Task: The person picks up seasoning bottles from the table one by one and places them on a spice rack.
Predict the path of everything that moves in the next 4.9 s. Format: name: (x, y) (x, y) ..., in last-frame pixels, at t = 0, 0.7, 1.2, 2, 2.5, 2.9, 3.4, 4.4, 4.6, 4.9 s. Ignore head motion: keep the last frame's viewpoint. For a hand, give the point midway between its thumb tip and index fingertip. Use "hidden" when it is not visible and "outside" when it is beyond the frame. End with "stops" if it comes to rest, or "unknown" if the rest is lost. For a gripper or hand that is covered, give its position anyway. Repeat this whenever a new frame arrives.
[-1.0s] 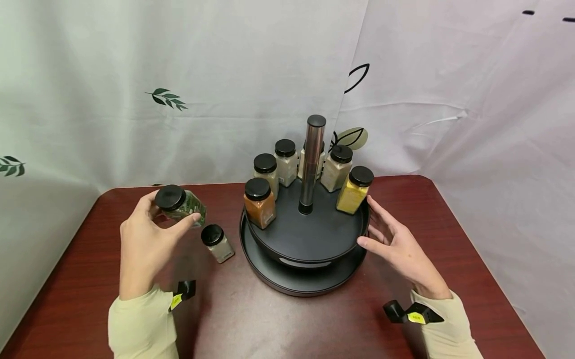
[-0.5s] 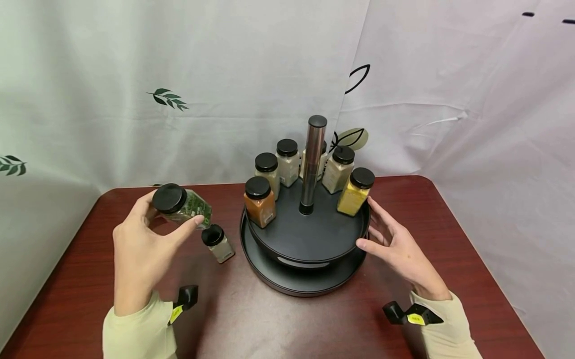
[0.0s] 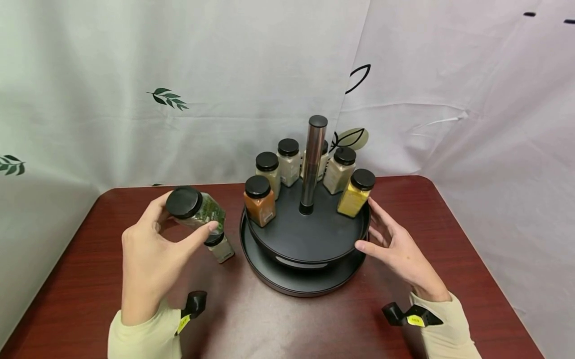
green herb jar with black lid: (196, 209) (235, 218) (255, 222) (272, 224) stops
left hand: (194, 212) (237, 221) (257, 223) (272, 227) (275, 227) (274, 226) (273, 225) (210, 213) (202, 213) (201, 223)

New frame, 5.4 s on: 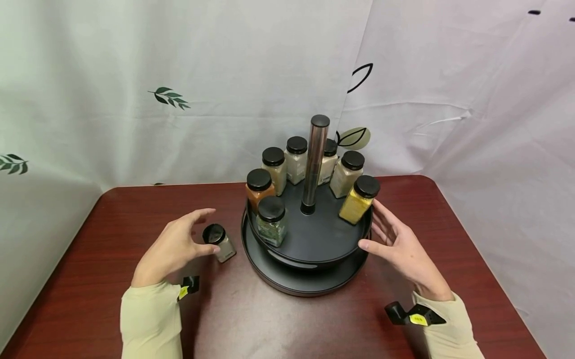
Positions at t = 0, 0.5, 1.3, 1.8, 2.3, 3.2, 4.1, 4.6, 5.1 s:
gray spice jar with black lid: (219, 242) (219, 242) (219, 247) (220, 248) (218, 248) (218, 244) (237, 252) (259, 251) (283, 245)
left hand: (210, 230) (216, 244) (216, 250) (218, 255) (216, 253) (214, 250) (234, 256) (253, 255) (276, 246)

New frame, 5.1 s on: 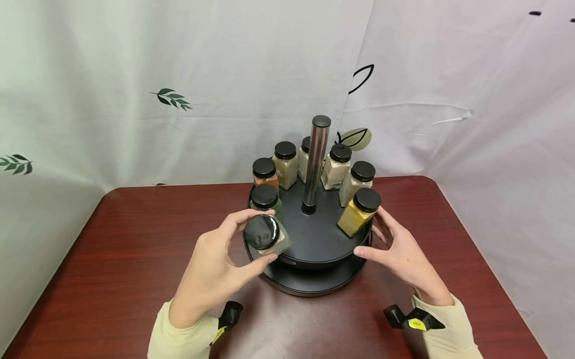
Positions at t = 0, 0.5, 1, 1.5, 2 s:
gray spice jar with black lid: (268, 235) (284, 234) (299, 232) (301, 229) hidden
left hand: (265, 237) (282, 235) (295, 235) (295, 230) unknown

